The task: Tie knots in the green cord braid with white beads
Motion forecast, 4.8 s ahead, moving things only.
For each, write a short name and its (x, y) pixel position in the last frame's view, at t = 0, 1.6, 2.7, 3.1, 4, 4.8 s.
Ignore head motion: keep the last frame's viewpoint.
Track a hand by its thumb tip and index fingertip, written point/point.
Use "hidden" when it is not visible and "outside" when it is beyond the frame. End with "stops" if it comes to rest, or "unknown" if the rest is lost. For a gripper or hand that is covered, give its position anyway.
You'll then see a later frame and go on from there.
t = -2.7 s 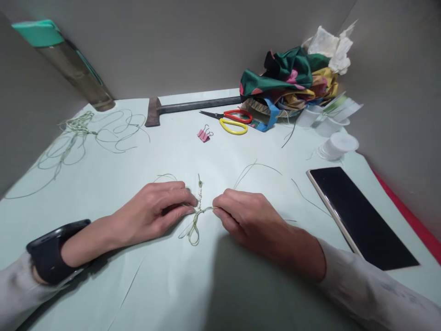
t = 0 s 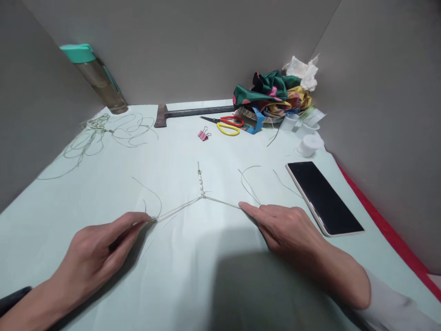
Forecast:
green cord braid with white beads: (202, 187) (205, 185) (203, 182) (202, 179) stops
right hand: (265, 216)/(240, 207) (247, 210)/(239, 220) (217, 194)/(211, 200) (219, 188)/(211, 195) stops

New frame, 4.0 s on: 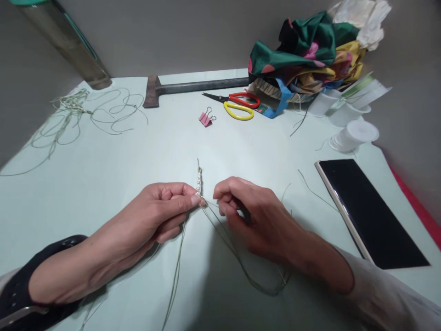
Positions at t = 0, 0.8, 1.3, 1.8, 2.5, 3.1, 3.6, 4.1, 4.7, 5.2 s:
left hand: (217, 205)/(197, 213) (219, 201)/(198, 215) (210, 201)/(193, 221) (201, 199)/(199, 220) (200, 203)/(190, 225) (187, 203)/(183, 224) (186, 203)/(185, 221) (183, 203)/(184, 222) (195, 205)/(193, 215) (203, 192)/(200, 207)
right hand: (228, 201)/(215, 209) (227, 198)/(213, 201) (210, 209)/(213, 222) (213, 209)/(211, 222) (239, 221)/(228, 239) (239, 209)/(234, 226) (243, 212)/(235, 222) (241, 217)/(226, 233) (216, 198)/(205, 200) (210, 194)/(209, 209)

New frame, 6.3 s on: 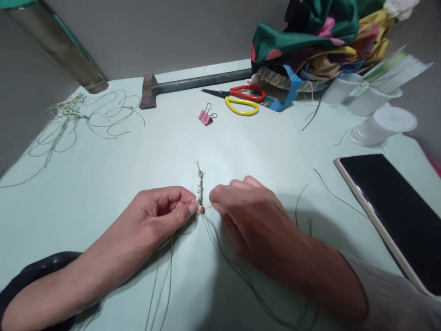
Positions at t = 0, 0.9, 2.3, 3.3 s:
left hand: (209, 215)/(186, 224) (213, 210)/(197, 223) (208, 213)/(197, 220) (210, 201)/(193, 214)
right hand: (230, 211)/(222, 224) (211, 208)/(214, 222) (212, 207)/(216, 224) (208, 206)/(210, 218)

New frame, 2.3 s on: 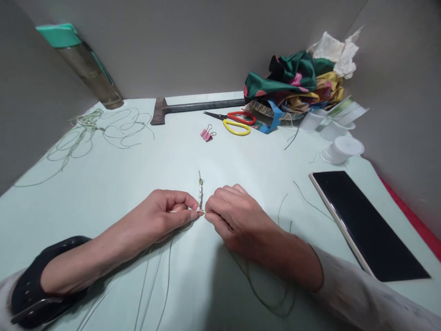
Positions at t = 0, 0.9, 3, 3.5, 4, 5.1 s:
green cord braid with white beads: (201, 197) (200, 197) (200, 183) (201, 178) (223, 181) (237, 276)
left hand: (207, 213)/(196, 222) (208, 205)/(193, 216) (204, 195)/(204, 193) (207, 172)/(208, 171) (230, 191)/(217, 198) (241, 316)/(218, 316)

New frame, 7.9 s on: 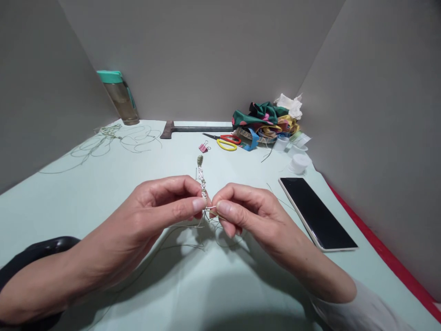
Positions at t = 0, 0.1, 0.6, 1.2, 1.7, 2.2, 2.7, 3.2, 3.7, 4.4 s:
green cord braid with white beads: (203, 186) (204, 185) (204, 188) (206, 190) (205, 194) (206, 193) (178, 224) (197, 237) (190, 238) (187, 245)
left hand: (214, 200)/(211, 211) (214, 200)/(210, 210) (213, 202)/(208, 214) (215, 206)/(209, 218) (223, 211)/(204, 224) (220, 209)/(208, 217) (188, 213)/(200, 239) (208, 232)/(197, 261) (194, 240)/(193, 251) (195, 243)/(173, 256)
right hand: (202, 199)/(214, 223) (206, 198)/(214, 218) (202, 218)/(205, 213) (201, 223)/(207, 225) (195, 222)/(192, 240) (199, 221)/(209, 224) (202, 227)/(209, 238) (207, 236)/(198, 249) (202, 231)/(196, 245) (202, 247)/(191, 253)

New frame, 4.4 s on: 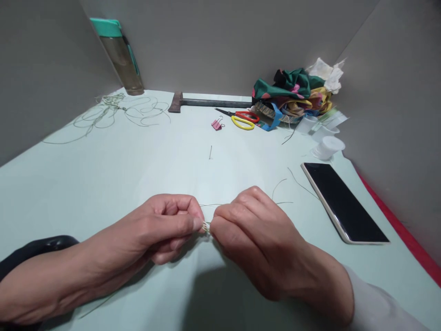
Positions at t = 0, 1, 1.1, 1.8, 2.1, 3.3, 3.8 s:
green cord braid with white beads: (206, 227) (207, 220) (205, 219) (205, 213) (206, 217) (212, 223) (209, 222)
left hand: (216, 226)/(190, 237) (222, 209)/(208, 231) (220, 210)/(204, 230) (212, 215)/(198, 223) (214, 216)/(201, 227) (226, 208)/(211, 216) (221, 223)/(201, 232)
right hand: (226, 232)/(208, 234) (229, 218)/(212, 234) (227, 222)/(213, 242) (211, 211)/(211, 226) (229, 218)/(216, 244) (227, 211)/(230, 225) (240, 172)/(231, 173)

